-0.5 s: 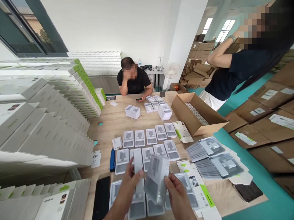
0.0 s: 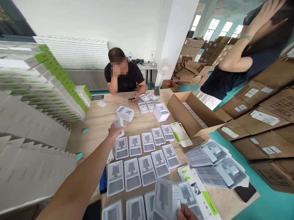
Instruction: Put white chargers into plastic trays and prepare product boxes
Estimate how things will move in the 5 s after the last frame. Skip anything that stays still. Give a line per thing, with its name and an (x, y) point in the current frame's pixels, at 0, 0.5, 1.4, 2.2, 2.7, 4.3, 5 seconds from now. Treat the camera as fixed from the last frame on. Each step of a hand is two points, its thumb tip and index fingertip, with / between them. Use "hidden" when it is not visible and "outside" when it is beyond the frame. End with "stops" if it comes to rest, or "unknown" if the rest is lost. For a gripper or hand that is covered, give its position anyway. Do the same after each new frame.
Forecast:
stack of plastic trays: (161, 193) (157, 177) (145, 164) (122, 132) (133, 129) (146, 120) (141, 127)
left hand: (121, 126)/(117, 124) (129, 128)/(118, 122) (146, 168)/(136, 151) (121, 134)/(121, 131) (110, 126)/(105, 124) unknown

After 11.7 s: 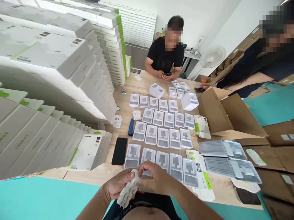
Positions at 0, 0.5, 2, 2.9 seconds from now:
bunch of white chargers: (127, 193) (123, 183) (151, 185) (160, 184)
left hand: (134, 171)/(140, 177) (133, 166)/(133, 170) (158, 160)/(161, 169) (171, 158)/(171, 162)
right hand: (141, 182)/(139, 175) (133, 155)/(132, 154) (161, 174)/(159, 168) (166, 190)/(168, 184)

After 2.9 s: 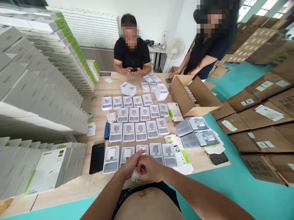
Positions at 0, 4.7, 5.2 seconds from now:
right hand: (141, 179)/(141, 173) (192, 105)/(190, 102) unknown

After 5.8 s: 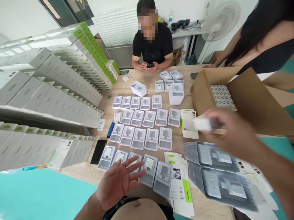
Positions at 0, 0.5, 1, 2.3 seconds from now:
bunch of white chargers: (205, 124) (100, 182) (92, 152) (116, 144)
white charger: hidden hidden (105, 141) (118, 128)
left hand: (123, 158)/(137, 158) (107, 169)/(113, 172) (94, 143)/(100, 142) (119, 135)/(122, 137)
right hand: (207, 131)/(207, 121) (93, 198)/(89, 178) (102, 144)/(100, 140) (125, 134)/(122, 133)

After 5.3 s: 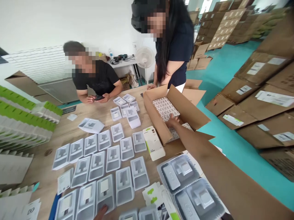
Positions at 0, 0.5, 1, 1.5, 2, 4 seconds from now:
bunch of white chargers: hidden hidden hidden (119, 205) outside outside

